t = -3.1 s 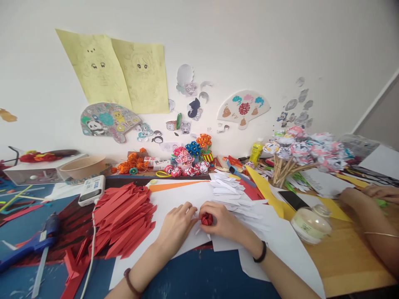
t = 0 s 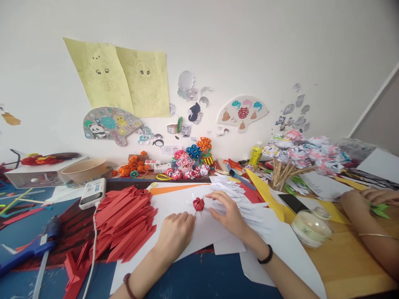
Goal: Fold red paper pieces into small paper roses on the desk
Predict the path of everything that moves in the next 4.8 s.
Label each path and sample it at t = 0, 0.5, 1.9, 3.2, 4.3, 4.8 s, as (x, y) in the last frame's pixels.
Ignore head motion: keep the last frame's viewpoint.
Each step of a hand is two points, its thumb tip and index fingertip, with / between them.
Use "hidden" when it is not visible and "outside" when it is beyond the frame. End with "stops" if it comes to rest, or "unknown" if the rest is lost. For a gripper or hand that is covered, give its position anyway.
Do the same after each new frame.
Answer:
red paper rose with white strips: (198, 204) (206, 213) (208, 219) stops
left hand: (191, 218)/(188, 228) (196, 231)/(199, 238) (194, 226)/(197, 227) (190, 225)/(194, 227) stops
right hand: (211, 208)/(206, 198) (200, 224)/(200, 206) (204, 224)/(202, 218) (204, 229)/(200, 212) (203, 231)/(202, 218) (202, 231)/(198, 214)

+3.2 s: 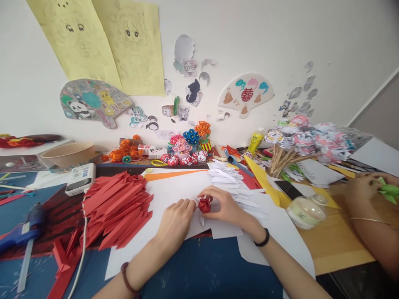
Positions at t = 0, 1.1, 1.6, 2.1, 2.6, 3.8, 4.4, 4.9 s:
red paper rose with white strips: (204, 204) (204, 206) (204, 206) (204, 205) (203, 203) (205, 203) (196, 201) (193, 203)
left hand: (187, 211)/(192, 213) (188, 209)/(191, 210) (188, 210)/(191, 210) (191, 206)/(191, 209) (188, 208)/(190, 212) (195, 212)/(195, 216) (186, 199)/(190, 200) (185, 196)/(192, 190)
right hand: (202, 216)/(198, 198) (201, 217)/(200, 204) (200, 217)/(196, 201) (201, 215)/(198, 201) (202, 212)/(198, 199) (201, 208)/(199, 198) (208, 196)/(202, 187) (205, 197)/(207, 198)

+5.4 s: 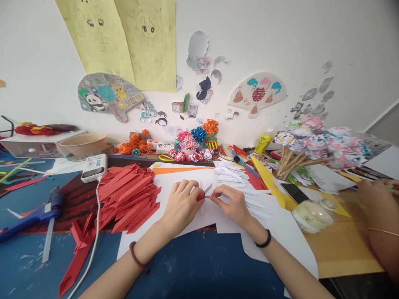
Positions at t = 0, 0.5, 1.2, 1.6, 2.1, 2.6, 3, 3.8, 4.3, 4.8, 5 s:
red paper rose with white strips: (200, 196) (197, 193) (199, 197) (200, 197) (200, 198) (200, 193) (204, 195) (205, 196) (208, 198) (209, 200) (211, 199)
left hand: (204, 199)/(202, 196) (198, 195)/(197, 196) (199, 195)/(199, 199) (197, 195)/(199, 198) (197, 195)/(199, 198) (187, 187)/(191, 185) (195, 196)/(197, 185) (199, 199)/(202, 194) (200, 203)/(200, 203) (200, 206)/(200, 208) (201, 204)/(200, 206)
right hand: (212, 196)/(213, 198) (202, 210)/(211, 211) (203, 207)/(207, 215) (204, 208)/(206, 216) (205, 209)/(207, 217) (209, 202)/(210, 208) (217, 196)/(210, 199) (201, 209)/(203, 190) (208, 204)/(202, 190) (204, 203)/(202, 197) (207, 201)/(204, 197)

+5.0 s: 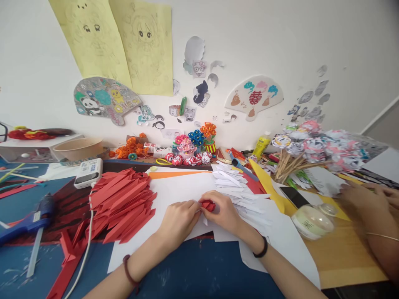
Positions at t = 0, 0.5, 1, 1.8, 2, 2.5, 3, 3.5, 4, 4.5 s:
red paper rose with white strips: (208, 205) (207, 205) (208, 204) (206, 204) (202, 204) (203, 204) (204, 200) (204, 202) (203, 201) (202, 199)
left hand: (198, 210)/(197, 213) (197, 210)/(196, 212) (198, 210)/(195, 214) (196, 207)/(196, 209) (191, 203)/(196, 204) (192, 203)/(199, 200) (198, 208)/(202, 195) (197, 206)/(202, 199) (187, 203)/(199, 195) (192, 204)/(191, 207)
right hand: (204, 207)/(200, 203) (202, 206)/(200, 203) (202, 206)/(201, 201) (201, 212)/(201, 197) (204, 213)/(203, 193) (203, 215)/(203, 198) (204, 208)/(206, 194) (203, 210)/(207, 196) (204, 207)/(204, 195) (214, 194)/(212, 189)

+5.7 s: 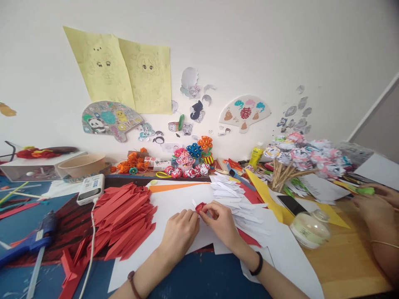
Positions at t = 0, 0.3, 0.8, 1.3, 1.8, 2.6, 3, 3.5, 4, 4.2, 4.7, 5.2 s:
left hand: (195, 216)/(194, 225) (194, 216)/(193, 224) (193, 215)/(192, 223) (192, 213)/(193, 217) (191, 213)/(196, 211) (193, 216)/(198, 220) (192, 215)/(197, 218) (194, 214)/(194, 218) (194, 215)/(195, 218) (194, 216)/(195, 218) (195, 216)/(193, 221) (195, 216)/(193, 221)
right hand: (201, 211)/(203, 214) (202, 211)/(203, 215) (202, 211)/(203, 214) (205, 210)/(206, 194) (201, 215)/(200, 205) (201, 217)/(199, 208) (200, 217)/(201, 207) (200, 218)/(200, 205) (200, 217)/(200, 207) (200, 218)/(200, 206) (206, 212)/(208, 212) (205, 213)/(204, 211)

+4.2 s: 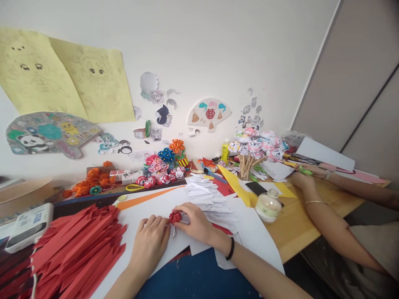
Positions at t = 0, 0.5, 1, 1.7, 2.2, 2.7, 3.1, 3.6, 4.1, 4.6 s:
right hand: (175, 224)/(173, 212) (179, 218)/(180, 217) (178, 219)/(177, 217) (177, 220)/(175, 218) (178, 218)/(175, 217) (177, 220)/(176, 217) (177, 220)/(175, 217) (177, 219)/(177, 215) (178, 219)/(176, 210) (174, 226)/(174, 212)

